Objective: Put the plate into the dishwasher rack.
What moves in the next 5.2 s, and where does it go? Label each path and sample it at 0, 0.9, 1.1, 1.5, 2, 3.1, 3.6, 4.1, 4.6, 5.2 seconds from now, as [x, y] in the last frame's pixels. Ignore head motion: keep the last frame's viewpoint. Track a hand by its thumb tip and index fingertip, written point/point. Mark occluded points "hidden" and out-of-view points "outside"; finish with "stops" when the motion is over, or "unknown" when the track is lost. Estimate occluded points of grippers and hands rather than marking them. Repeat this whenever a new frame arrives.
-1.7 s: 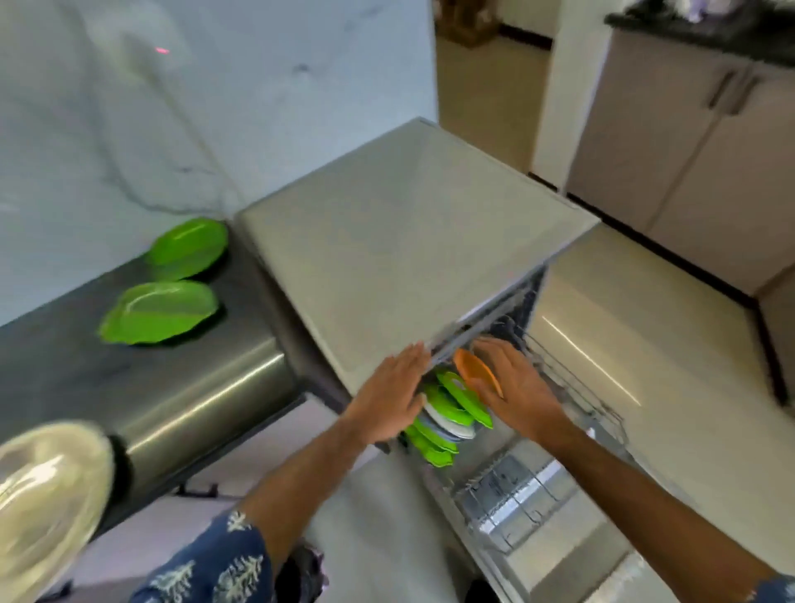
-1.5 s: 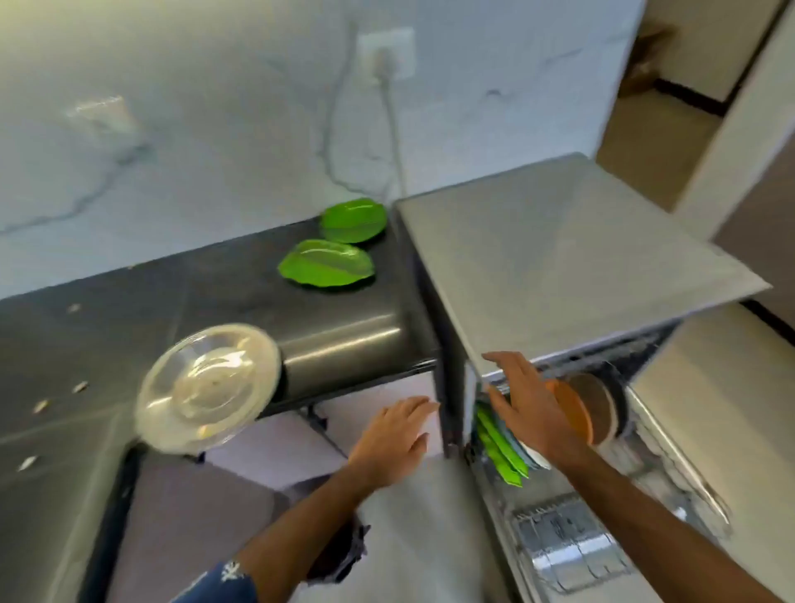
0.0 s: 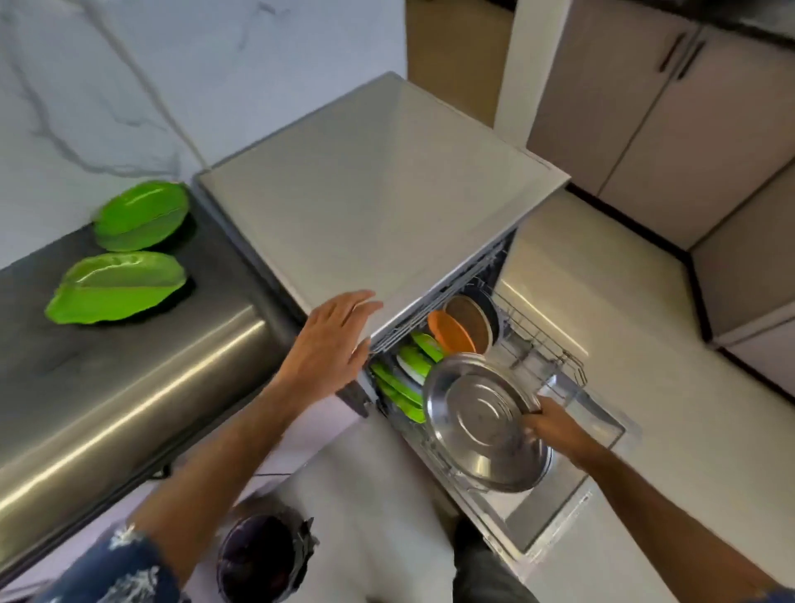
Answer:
round steel plate: [487, 421] [531, 300] [510, 291] [491, 294] [471, 299] [476, 304] [484, 302] [493, 309] stops
left hand: [364, 341]/[377, 304] [513, 223]/[522, 194] [512, 222]/[521, 193] [510, 222]/[519, 193] [510, 222]/[520, 194] [511, 222]/[518, 194] [510, 221]/[518, 194] [506, 232]/[505, 204] [292, 377]/[298, 340] [125, 403]/[106, 380]
right hand: [520, 426]/[510, 419] [549, 307]/[553, 300] [536, 297]/[534, 286] [519, 304]/[515, 294] [487, 305]/[488, 300] [483, 301]/[488, 301] [482, 310]/[493, 299] [515, 298]/[523, 281] [347, 322]/[338, 292] [164, 311]/[160, 284]

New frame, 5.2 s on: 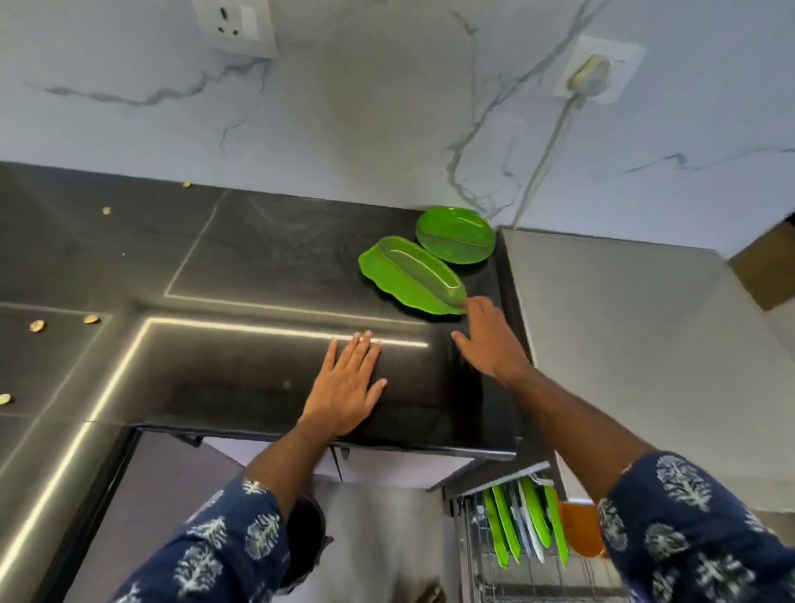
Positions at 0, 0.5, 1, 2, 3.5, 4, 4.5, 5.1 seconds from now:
green leaf-shaped plate: [412, 276] [419, 282] [516, 413] outside outside outside outside outside
left hand: [382, 380]/[373, 345] [379, 377]/[375, 340] [378, 380]/[375, 348] [731, 515]/[754, 481] outside/[625, 595] outside outside [470, 356]/[467, 327]
right hand: [456, 334]/[465, 310] [459, 302]/[465, 293] [540, 482]/[521, 437] outside outside outside outside [520, 349]/[525, 318]

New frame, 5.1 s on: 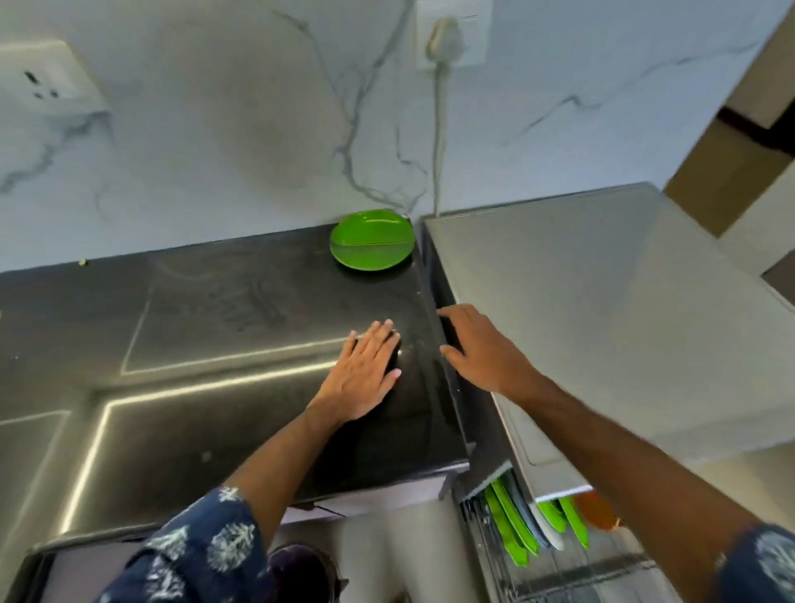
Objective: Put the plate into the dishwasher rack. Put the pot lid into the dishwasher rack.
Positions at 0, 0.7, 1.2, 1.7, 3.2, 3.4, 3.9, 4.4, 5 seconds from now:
round green plate: [371, 240] [388, 256] [576, 348] outside [685, 576] stops
left hand: [397, 369]/[393, 336] [394, 366]/[392, 330] [402, 371]/[402, 345] [755, 602]/[780, 585] outside/[625, 567] outside/[652, 561] outside/[615, 591] outside outside
right hand: [444, 348]/[443, 312] [413, 274]/[425, 263] [609, 395]/[591, 376] outside [711, 596]/[725, 582] outside/[735, 577] outside/[664, 592] outside outside

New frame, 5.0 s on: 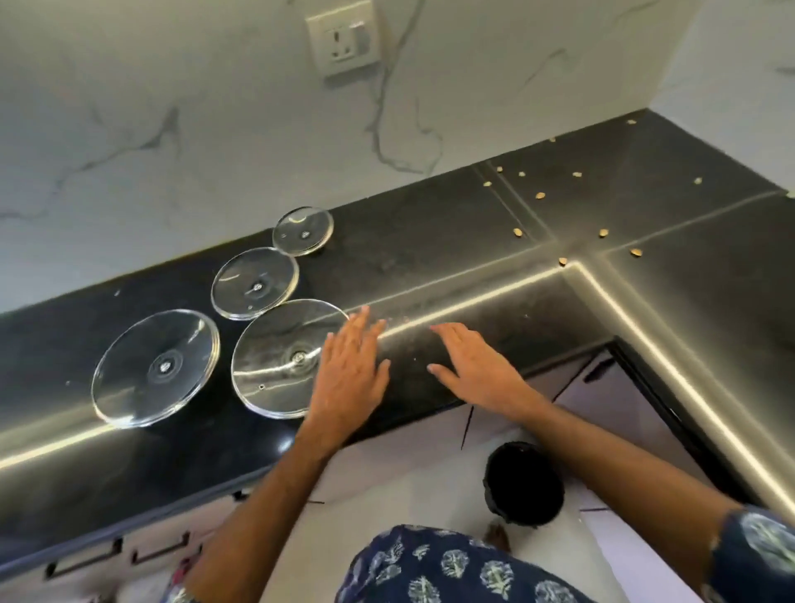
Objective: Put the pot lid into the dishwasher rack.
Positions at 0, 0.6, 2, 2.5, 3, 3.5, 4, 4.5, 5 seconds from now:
large glass pot lid with black knob: [296, 358] [295, 359] outside outside outside outside outside outside outside
left hand: [385, 365]/[379, 326] [245, 383]/[221, 361] outside outside outside outside outside outside outside
right hand: [431, 366]/[435, 326] [340, 358]/[347, 348] outside outside outside outside outside outside outside

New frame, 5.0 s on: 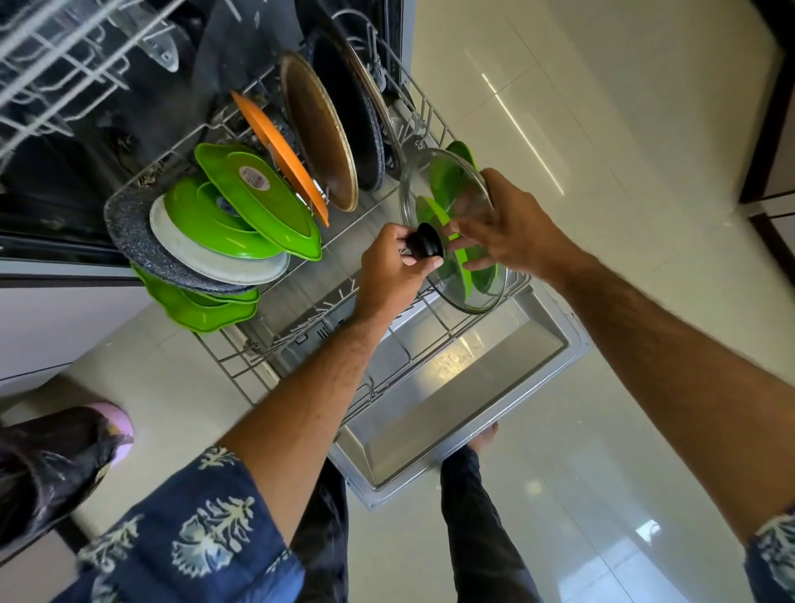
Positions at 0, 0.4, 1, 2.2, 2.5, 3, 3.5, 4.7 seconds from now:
large glass pot lid with black knob: [453, 230] [454, 234] [459, 227] [472, 239] [459, 240] [469, 258] [457, 258] [443, 257]
left hand: [435, 264]/[413, 240] [436, 270]/[409, 246] [426, 304]/[414, 274] [432, 300]/[430, 294] [433, 299]/[429, 294] [416, 285]/[416, 278] [407, 245]/[403, 245] [400, 318]/[386, 265]
right hand: [455, 220]/[461, 192] [457, 225]/[465, 214] [464, 214]/[470, 202] [470, 224]/[477, 213] [456, 229]/[465, 221] [471, 255]/[480, 248] [457, 253]/[465, 248] [458, 270]/[478, 201]

